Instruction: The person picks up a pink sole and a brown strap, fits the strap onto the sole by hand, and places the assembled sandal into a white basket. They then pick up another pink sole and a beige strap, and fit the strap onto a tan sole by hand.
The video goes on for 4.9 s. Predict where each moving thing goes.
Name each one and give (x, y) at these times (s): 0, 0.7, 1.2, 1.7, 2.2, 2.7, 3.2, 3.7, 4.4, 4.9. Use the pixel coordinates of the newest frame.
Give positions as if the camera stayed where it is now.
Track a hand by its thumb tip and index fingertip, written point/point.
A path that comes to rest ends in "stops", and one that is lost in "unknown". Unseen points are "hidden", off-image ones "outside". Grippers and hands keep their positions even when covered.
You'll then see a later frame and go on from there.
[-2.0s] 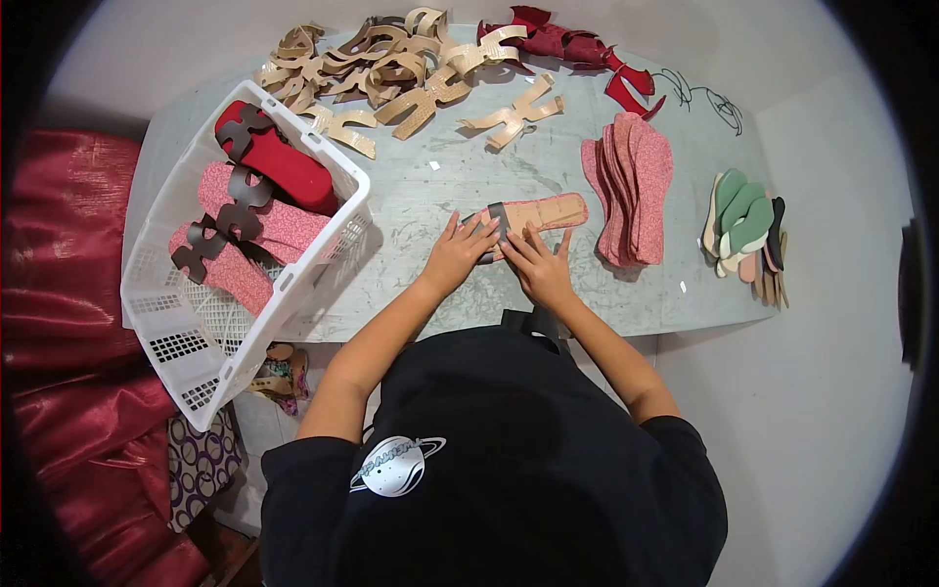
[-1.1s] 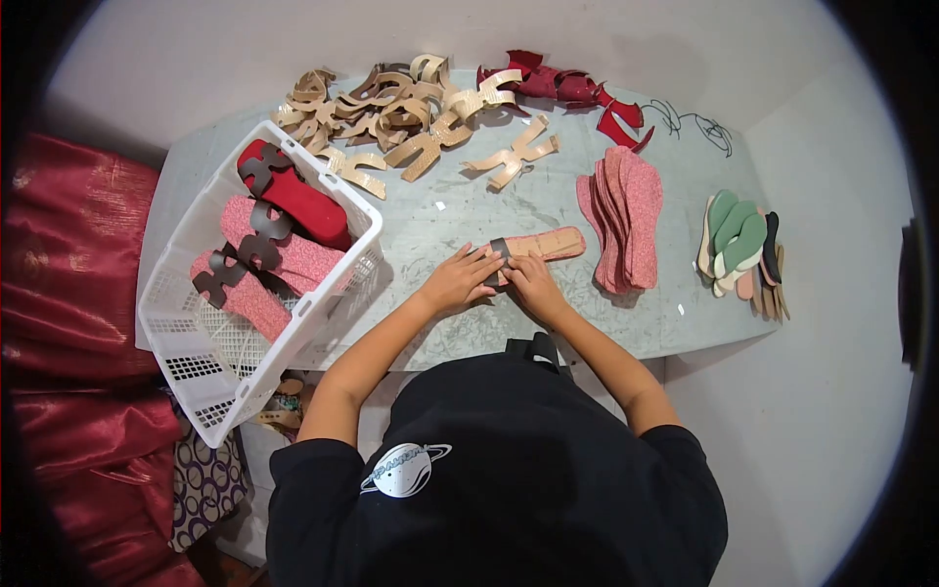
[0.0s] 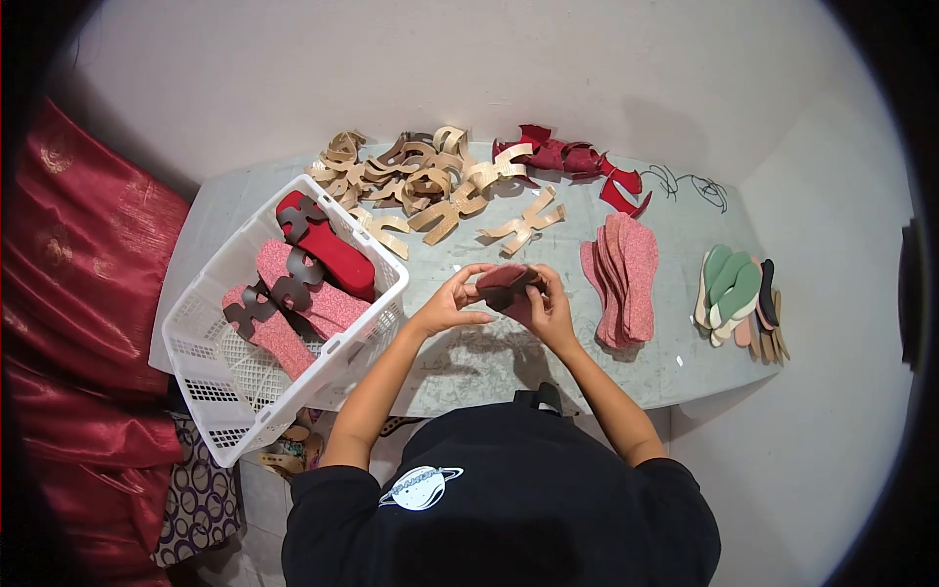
pink sandal with brown strap: (509, 291) (475, 296) (419, 298) (267, 312) (258, 325) (274, 326) stops
left hand: (490, 320)/(494, 269) (455, 271)/(455, 251) (393, 272)/(386, 261) (237, 294)/(228, 285) (228, 302)/(224, 300) (248, 308)/(244, 309) (254, 307)/(248, 305) (252, 313)/(226, 303) (254, 316)/(215, 297) (250, 316)/(226, 321)
right hand: (526, 292)/(527, 269) (489, 274)/(490, 248) (428, 270)/(421, 251) (313, 295)/(300, 262) (313, 312)/(303, 294) (312, 330)/(311, 304) (311, 331)/(312, 305) (312, 329)/(311, 304) (314, 319)/(309, 302) (325, 322)/(314, 309)

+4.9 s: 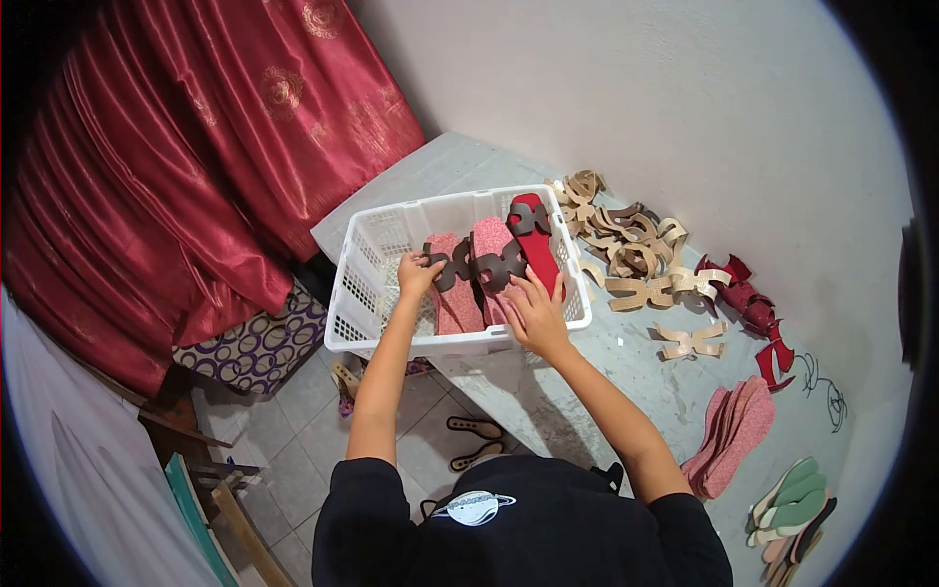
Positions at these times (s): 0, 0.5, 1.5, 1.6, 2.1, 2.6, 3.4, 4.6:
pink sole with tan underside: (744, 434) (744, 434) (744, 434) (744, 434) (744, 434) (744, 434) (742, 443) (694, 321)
left hand: (442, 262)/(418, 250) (434, 266)/(428, 256) (435, 271)/(415, 258) (435, 271)/(410, 255) (624, 314)/(627, 283) (701, 462)/(728, 449) (710, 460)/(713, 444) (684, 331)/(686, 326)
right hand: (508, 310)/(508, 294) (505, 312)/(507, 295) (497, 322)/(503, 304) (498, 321)/(503, 304) (643, 350)/(646, 339) (714, 469)/(734, 468) (708, 475)/(736, 476) (660, 386)/(706, 370)

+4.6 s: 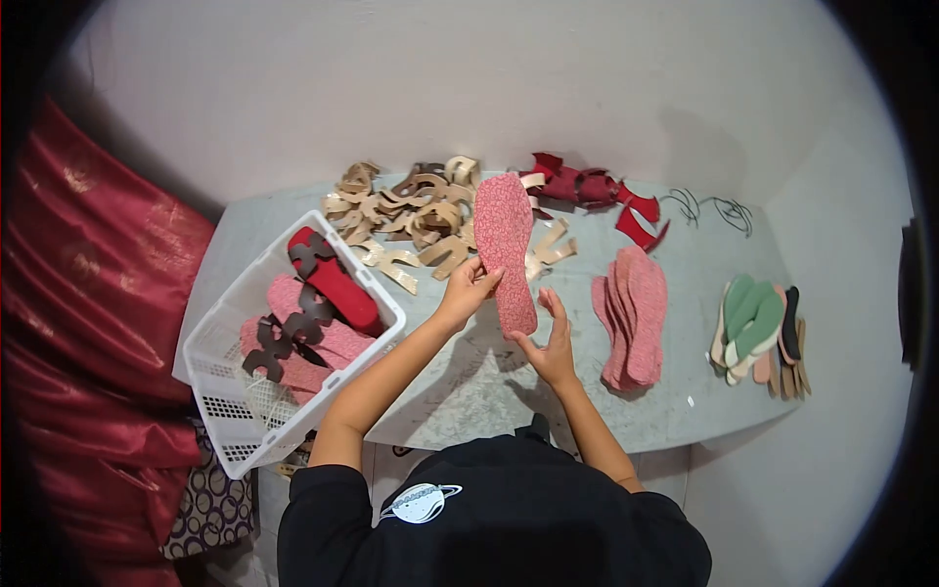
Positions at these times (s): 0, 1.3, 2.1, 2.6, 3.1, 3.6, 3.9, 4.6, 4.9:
pink sole with tan underside: (508, 252) (471, 282) (459, 295) (467, 300) (473, 323) (467, 342) stops
brown H-shaped strap: hidden hidden hidden hidden (410, 148) (461, 212) (500, 248) (517, 354) (515, 348)
left hand: (503, 269)/(504, 261) (398, 256)/(405, 235) (408, 235)/(413, 216) (407, 241)/(400, 231) (392, 147)/(388, 141) (446, 193)/(450, 187) (454, 223)/(437, 220) (465, 299)/(488, 274) (516, 344)/(522, 327)
right hand: (514, 333)/(550, 291) (495, 316)/(508, 292) (485, 330)/(497, 307) (492, 333)/(504, 311) (497, 347)/(508, 324) (519, 342)/(516, 335) (555, 298)/(518, 292) (551, 306)/(552, 288) (552, 296)/(553, 274)

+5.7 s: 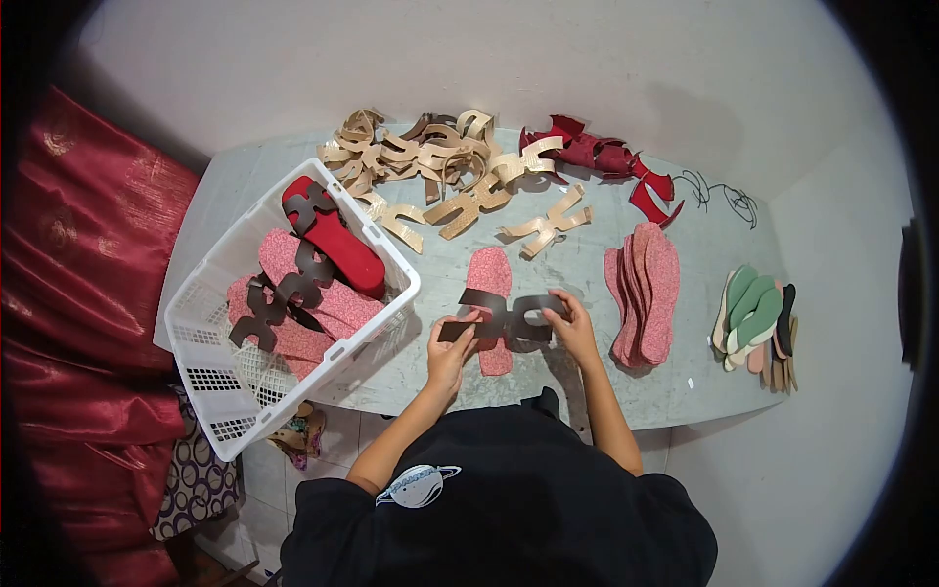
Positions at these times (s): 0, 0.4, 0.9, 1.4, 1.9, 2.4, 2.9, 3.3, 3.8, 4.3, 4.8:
brown H-shaped strap: (505, 320) (488, 286) (489, 286) (490, 285) (488, 280) (489, 275) (490, 275) (489, 277) (491, 277) (500, 278) (503, 276)
left hand: (471, 330)/(460, 321) (460, 320)/(426, 299) (481, 324)/(468, 300) (485, 328)/(474, 308) (486, 327)/(464, 299) (486, 325)/(466, 293) (486, 326)/(465, 295) (485, 327)/(465, 297) (479, 300)/(470, 285) (489, 286)/(490, 243) (491, 286)/(494, 240)
right hand: (543, 313)/(548, 292) (526, 290)/(547, 253) (504, 325)/(515, 303) (497, 329)/(513, 302) unknown

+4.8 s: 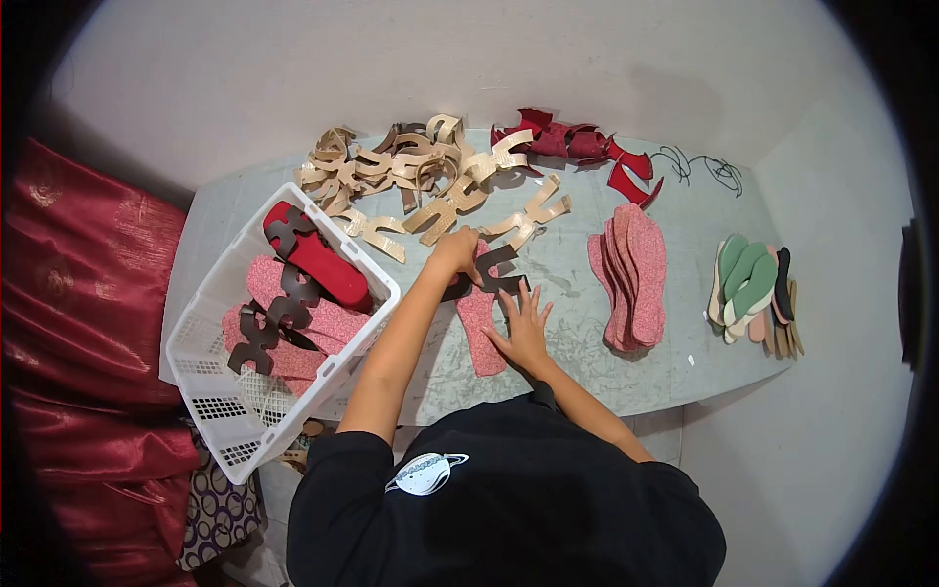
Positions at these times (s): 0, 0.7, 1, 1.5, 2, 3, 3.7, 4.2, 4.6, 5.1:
pink sole with tan underside: (477, 313) (479, 316) (501, 265) (521, 317) (518, 322) stops
brown H-shaped strap: (486, 276) (482, 293) (516, 261) (495, 298) stops
left hand: (475, 287)/(473, 241) (485, 304)/(488, 251) (503, 276)/(496, 248) (478, 325)/(479, 323) (469, 352)/(479, 333) (483, 361)/(478, 328) (484, 357)/(477, 323) (479, 356)/(478, 327) (480, 354)/(473, 312) (476, 348)/(454, 294)
right hand: (486, 329)/(506, 291) (502, 306)/(499, 302) (517, 280)/(520, 270) (515, 336)/(515, 328) (511, 343)/(503, 331) (522, 351)/(497, 332) (507, 363)/(477, 346) (508, 360)/(480, 345) (488, 361)/(488, 329) (474, 353)/(499, 300)

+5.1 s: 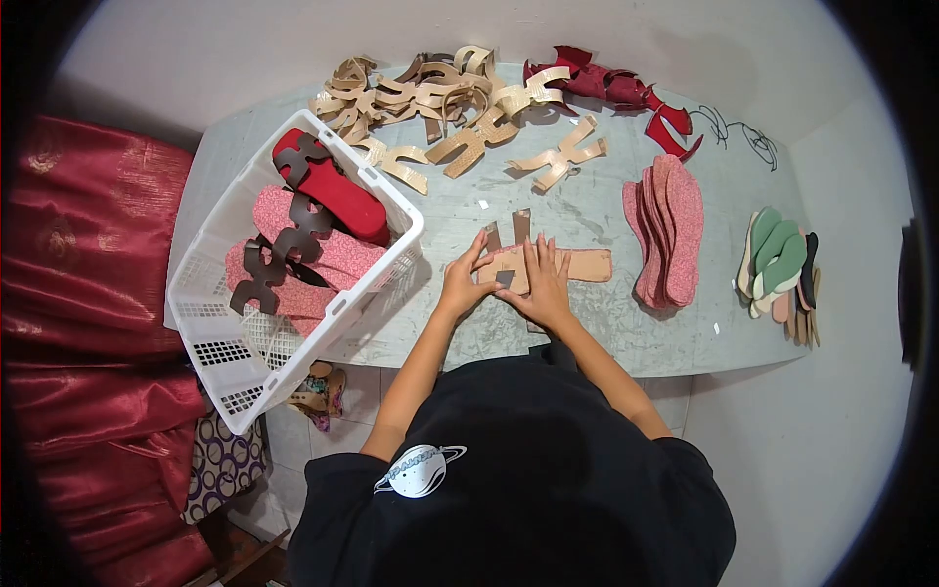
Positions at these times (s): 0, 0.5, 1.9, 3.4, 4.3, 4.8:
brown H-shaped strap: (516, 235) (518, 235) (511, 258) (506, 261) (521, 235) (521, 237)
left hand: (500, 290)/(480, 229) (488, 246)/(463, 218) (495, 273)/(505, 262) (500, 284)/(504, 273) stops
right hand: (498, 295)/(528, 240) (495, 295)/(545, 233) (497, 298)/(539, 236) (501, 296)/(550, 246) (535, 215)/(529, 198) (521, 224)/(520, 215)

